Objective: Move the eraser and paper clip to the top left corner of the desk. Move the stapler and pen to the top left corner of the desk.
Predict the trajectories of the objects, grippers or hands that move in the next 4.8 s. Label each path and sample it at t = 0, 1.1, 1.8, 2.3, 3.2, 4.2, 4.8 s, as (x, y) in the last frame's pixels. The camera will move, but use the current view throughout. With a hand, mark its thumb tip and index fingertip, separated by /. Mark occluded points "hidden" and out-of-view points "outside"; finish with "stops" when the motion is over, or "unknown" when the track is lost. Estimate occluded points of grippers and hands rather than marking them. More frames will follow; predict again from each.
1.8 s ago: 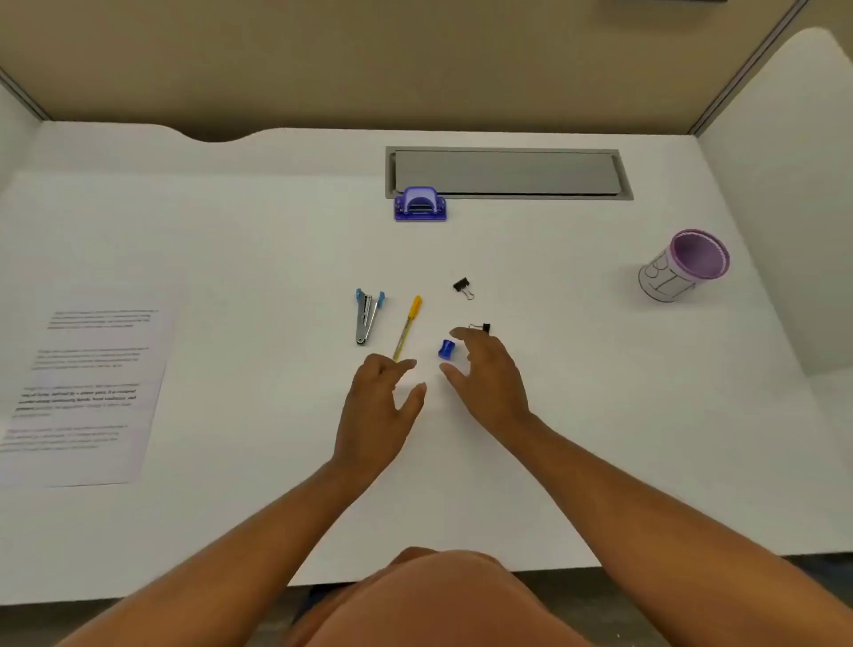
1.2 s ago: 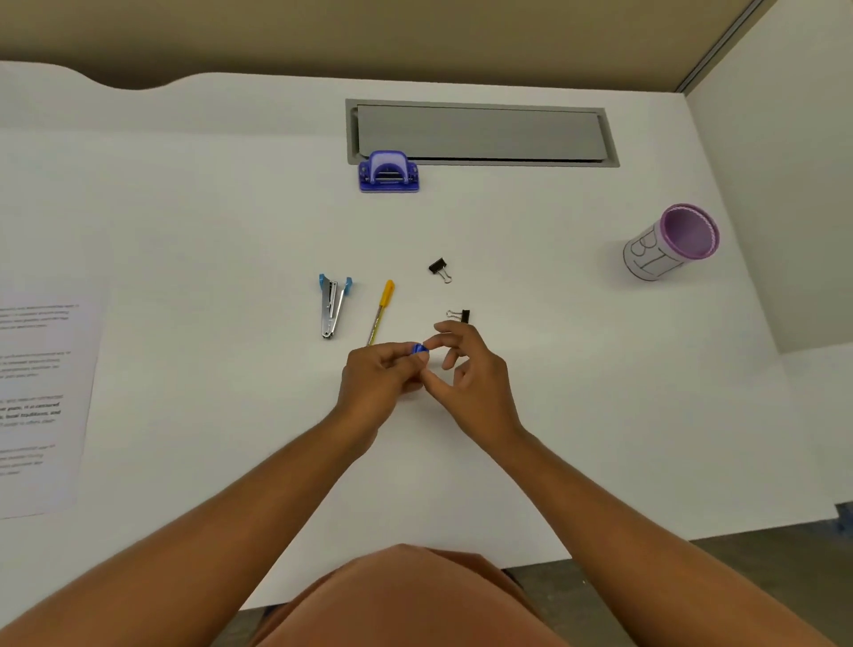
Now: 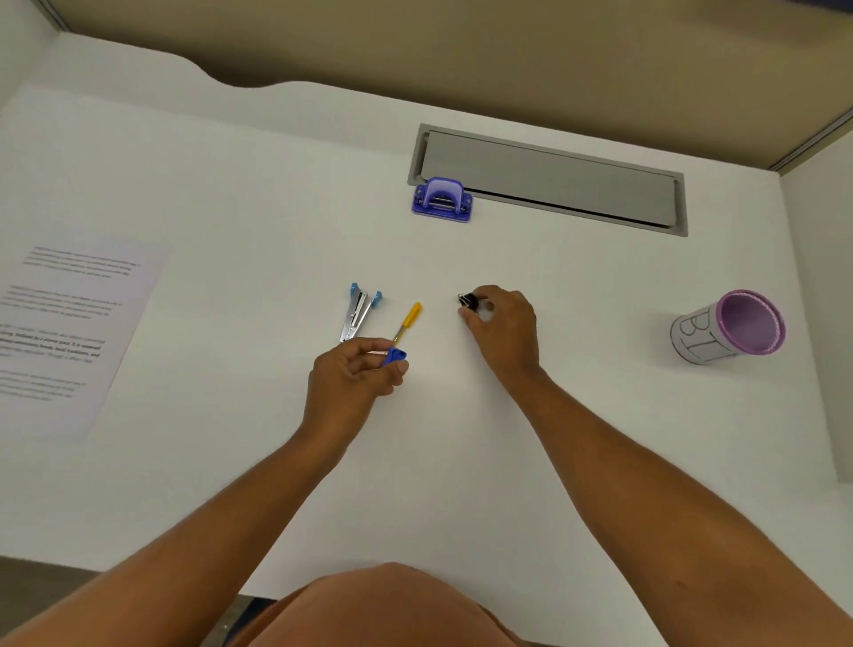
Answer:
small blue eraser: (395, 356) (50, 182) (60, 81) (78, 72) stops
black binder clips: (468, 302) (150, 187) (90, 80) (100, 75) stops
silver and blue stapler: (359, 311) (359, 311) hidden hidden hidden (361, 310) (256, 255)
pen with yellow cap: (404, 327) (404, 327) (404, 327) (404, 327) (404, 327) (396, 339) (356, 308)
left hand: (400, 366)/(391, 350) (58, 188)/(40, 165) (55, 73)/(59, 80) (76, 67)/(68, 62) (209, 245)/(192, 169) (366, 330)/(339, 337) (237, 282)/(227, 301)
right hand: (466, 312)/(473, 299) (157, 201)/(156, 189) (88, 83)/(93, 77) (89, 77)/(107, 60) (232, 253)/(256, 190) (382, 327)/(407, 349) (352, 319)/(354, 341)

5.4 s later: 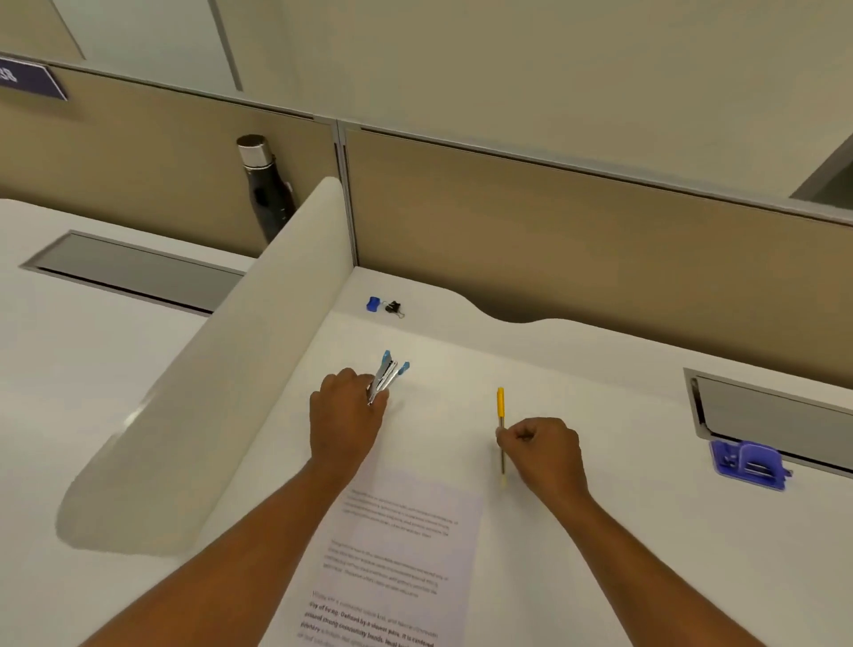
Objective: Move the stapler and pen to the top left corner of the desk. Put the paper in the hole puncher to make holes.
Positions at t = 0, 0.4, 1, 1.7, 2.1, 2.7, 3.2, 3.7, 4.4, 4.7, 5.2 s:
silver and blue stapler: (385, 376) (392, 331) (391, 330) stops
pen with yellow cap: (501, 430) (437, 321) (416, 300) (391, 296) (399, 294) stops
printed paper sheets: (389, 574) (389, 574) (389, 574) (389, 574) (389, 574) (389, 574) (386, 606) (386, 606) (430, 593) (466, 592) (593, 646)
left hand: (375, 389)/(368, 403) (372, 324)/(378, 324) (366, 325)/(381, 309) (367, 355)/(352, 331) (362, 354)/(352, 332) (415, 638)/(415, 555) outside/(411, 578) outside/(412, 578) (319, 607)/(293, 553) (354, 645)/(349, 602) (475, 646)/(479, 614)
right hand: (500, 436)/(506, 457) (447, 334)/(448, 343) (427, 302)/(428, 306) (408, 297)/(407, 297) (422, 286)/(427, 277) (450, 511)/(477, 466) (437, 527)/(471, 486) (440, 530)/(461, 505) (529, 568)/(531, 552) (582, 616)/(584, 594) outside

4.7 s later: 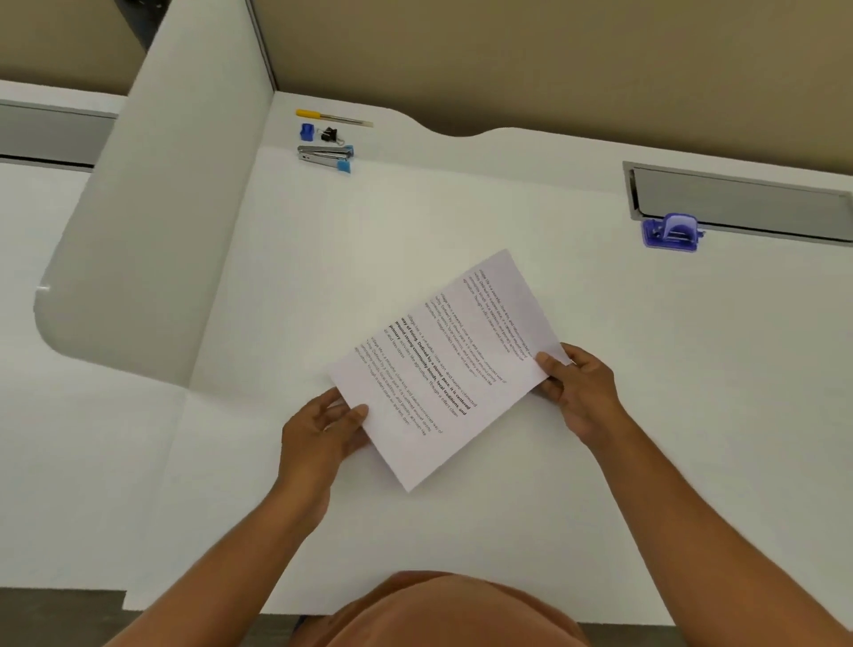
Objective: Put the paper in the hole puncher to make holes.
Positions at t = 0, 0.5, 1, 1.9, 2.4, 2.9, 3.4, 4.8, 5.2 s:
printed paper sheets: (446, 363) (510, 368) (593, 362) (608, 312) (600, 304) (598, 300) (598, 295) (592, 285) (592, 287)
left hand: (361, 411)/(350, 388) (459, 391)/(460, 372) (608, 374)/(604, 357) (630, 313)/(638, 302) (614, 302)/(610, 291) (612, 294)/(616, 283) (613, 292)/(619, 280) (600, 279)/(591, 279) (662, 316)/(653, 328)
right hand: (540, 359)/(540, 348) (649, 394)/(647, 377) (807, 400)/(787, 386) (786, 340)/(782, 329) (777, 325)/(778, 313) (773, 322)/(767, 313) (775, 315)/(769, 305) (759, 309)/(761, 299) (755, 313)/(759, 304)

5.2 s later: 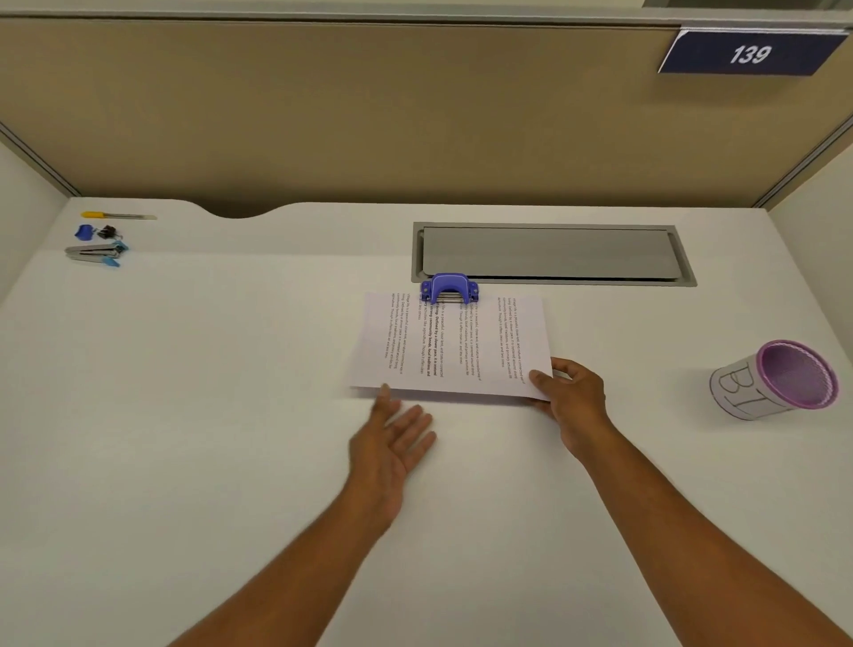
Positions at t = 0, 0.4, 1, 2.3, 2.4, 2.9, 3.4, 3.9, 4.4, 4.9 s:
printed paper sheets: (453, 343) (451, 344) (448, 345) (448, 348) (448, 347) (453, 346) (454, 364) (438, 413) (437, 459) (461, 452)
left hand: (390, 393)/(406, 402) (461, 388)/(441, 370) (458, 386)/(430, 365) (458, 388)/(433, 370) (459, 387)/(432, 370) (459, 388)/(432, 369) (459, 411)/(434, 391) (439, 472)/(414, 443) (404, 531)/(393, 498) (340, 481)/(343, 468)
right hand: (530, 375)/(538, 363) (530, 374)/(538, 365) (458, 323)/(469, 286) (442, 310)/(442, 272) (444, 309)/(443, 272) (460, 303)/(443, 266) (469, 293)/(458, 260) (536, 405)/(558, 392) (527, 454)/(521, 439) (567, 455)/(563, 431)

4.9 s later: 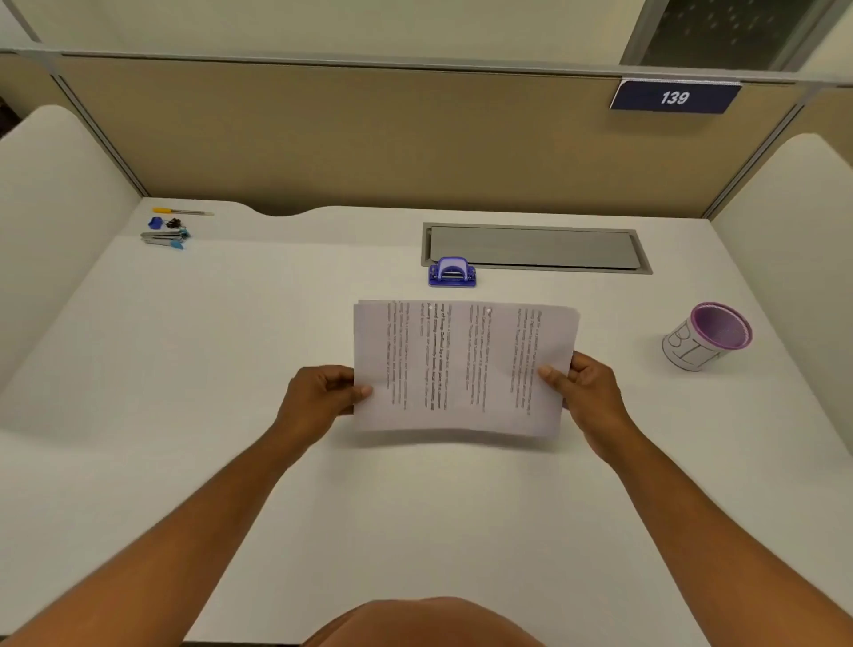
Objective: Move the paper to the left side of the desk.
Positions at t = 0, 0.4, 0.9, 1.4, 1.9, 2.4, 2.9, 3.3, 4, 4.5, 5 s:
printed paper sheets: (461, 367) (470, 348) (464, 345) (373, 350) (203, 390) (102, 421) (102, 430) stops
left hand: (368, 390)/(370, 381) (370, 371)/(372, 363) (366, 380)/(373, 372) (296, 430)/(297, 417) (123, 493)/(131, 484) (43, 526)/(50, 526) (60, 523)/(56, 520) (62, 521)/(53, 521) (87, 494)/(78, 448) (101, 493)/(88, 443) (239, 419)/(230, 368)
right hand: (541, 368)/(538, 352) (554, 354)/(554, 340) (543, 336)/(551, 322) (432, 308)/(452, 293) (243, 330)/(256, 312) (122, 350)/(124, 336) (125, 356)/(124, 345) (135, 356)/(147, 344) (97, 415)/(100, 375) (92, 409)/(101, 370) (269, 393)/(278, 351)

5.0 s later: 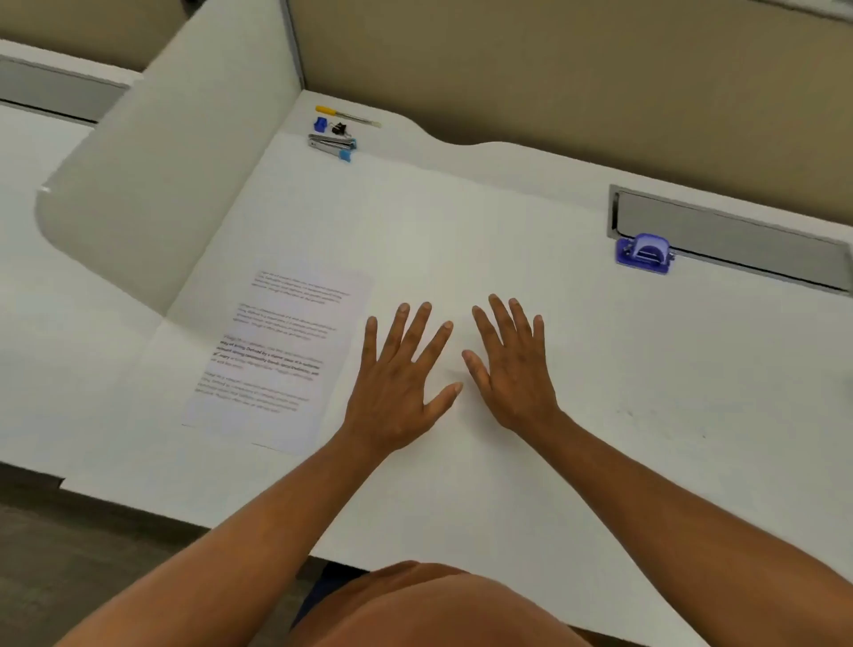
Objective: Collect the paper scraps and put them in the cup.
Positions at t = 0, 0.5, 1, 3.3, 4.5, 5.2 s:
tiny white paper scraps: (664, 422) (664, 422) (664, 422) (666, 425) (674, 444) (604, 404)
left hand: (459, 379)/(444, 320) (630, 430)/(616, 363) (631, 449)/(603, 391) (577, 391)/(603, 388) (642, 383)/(681, 394) (584, 352)/(624, 353)
right hand: (468, 352)/(480, 309) (655, 424)/(680, 385) (677, 443)/(706, 413) (662, 446)/(646, 441) (663, 428)/(653, 413) (646, 447)/(628, 420)

